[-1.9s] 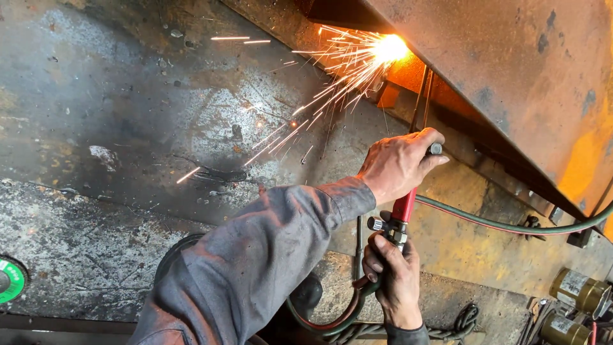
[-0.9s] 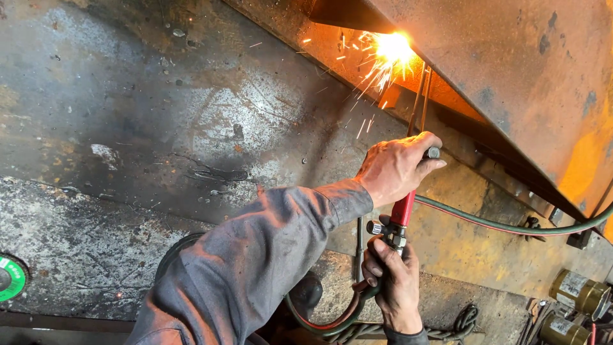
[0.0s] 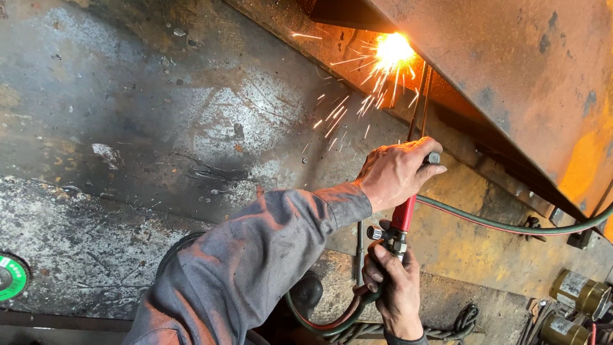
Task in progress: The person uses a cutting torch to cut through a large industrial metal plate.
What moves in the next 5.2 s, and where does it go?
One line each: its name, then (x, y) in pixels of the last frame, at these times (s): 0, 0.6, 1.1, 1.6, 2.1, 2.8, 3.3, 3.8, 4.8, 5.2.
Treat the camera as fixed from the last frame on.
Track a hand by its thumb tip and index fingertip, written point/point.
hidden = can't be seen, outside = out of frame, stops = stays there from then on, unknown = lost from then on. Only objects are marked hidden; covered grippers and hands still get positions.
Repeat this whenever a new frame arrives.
left hand: (443, 169)/(435, 151) (444, 170)/(435, 152) (441, 172)/(432, 153) (440, 176)/(432, 157) (439, 177)/(431, 159) (436, 173)/(431, 156) (436, 175)/(430, 161) stops

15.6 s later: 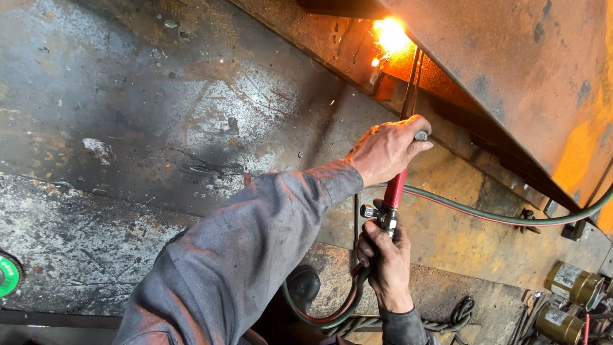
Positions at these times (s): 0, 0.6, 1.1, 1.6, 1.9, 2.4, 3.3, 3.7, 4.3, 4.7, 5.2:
cutting torch with red handle: (395, 188) (393, 190) (394, 188) (395, 186) (388, 199) (356, 251) (304, 296) (266, 295) (246, 282) (231, 272) (231, 276)
metal chipping hammer: (356, 235) (356, 235) (356, 235) (356, 235) (356, 235) (356, 235) (343, 235) (389, 267) (366, 131) (374, 126) (350, 142)
left hand: (430, 146)/(424, 133) (427, 149)/(420, 137) (428, 146)/(422, 133) (430, 145)/(423, 132) (416, 174)/(409, 149) (369, 267)/(372, 247) (313, 331)/(306, 312) (285, 328)/(269, 313) (267, 311)/(251, 299) (252, 300)/(234, 293) (252, 300)/(236, 292)
right hand: (371, 228)/(377, 203) (370, 230)/(376, 206) (370, 226)/(375, 204) (369, 225)/(376, 202) (356, 248)/(368, 220) (346, 307)/(355, 277) (340, 274)/(350, 262) (379, 293)/(383, 292) (366, 167)/(371, 176) (368, 161)/(369, 172) (358, 176)/(360, 184)

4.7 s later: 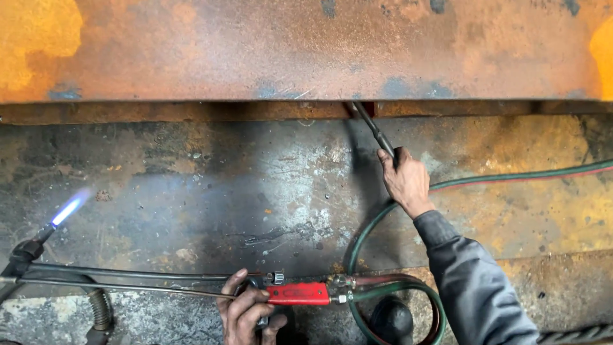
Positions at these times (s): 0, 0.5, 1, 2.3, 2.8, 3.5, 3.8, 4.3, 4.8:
metal chipping hammer: (372, 127) (361, 150) (366, 120) (364, 120) (350, 144) (344, 146) (352, 121) (364, 133) (365, 144)
right hand: (382, 159)/(398, 167) (384, 176)/(399, 182) (368, 135)/(376, 147) (369, 138)/(366, 155) (347, 174)/(354, 181) (352, 176)/(363, 182) (353, 142)/(363, 150) (368, 162)/(370, 174) (374, 180)/(376, 189)

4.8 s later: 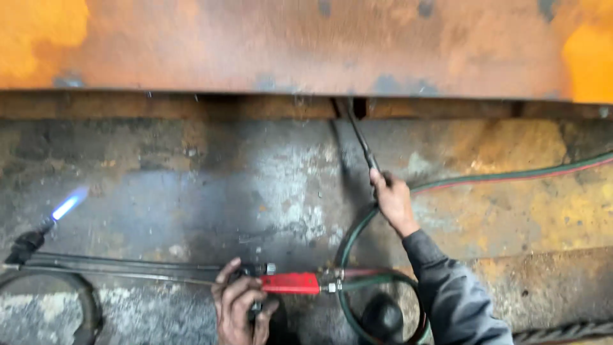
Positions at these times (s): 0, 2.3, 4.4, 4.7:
cutting torch with red handle: (251, 281) outside (303, 324) (333, 344)
green and red twin gas hose: (436, 184) outside hidden hidden
metal chipping hammer: (362, 142) (537, 333) stops
left hand: (275, 298)/(261, 293) outside (286, 276)/(298, 269) (317, 300)/(326, 284)
right hand: (370, 176)/(373, 185) outside unknown

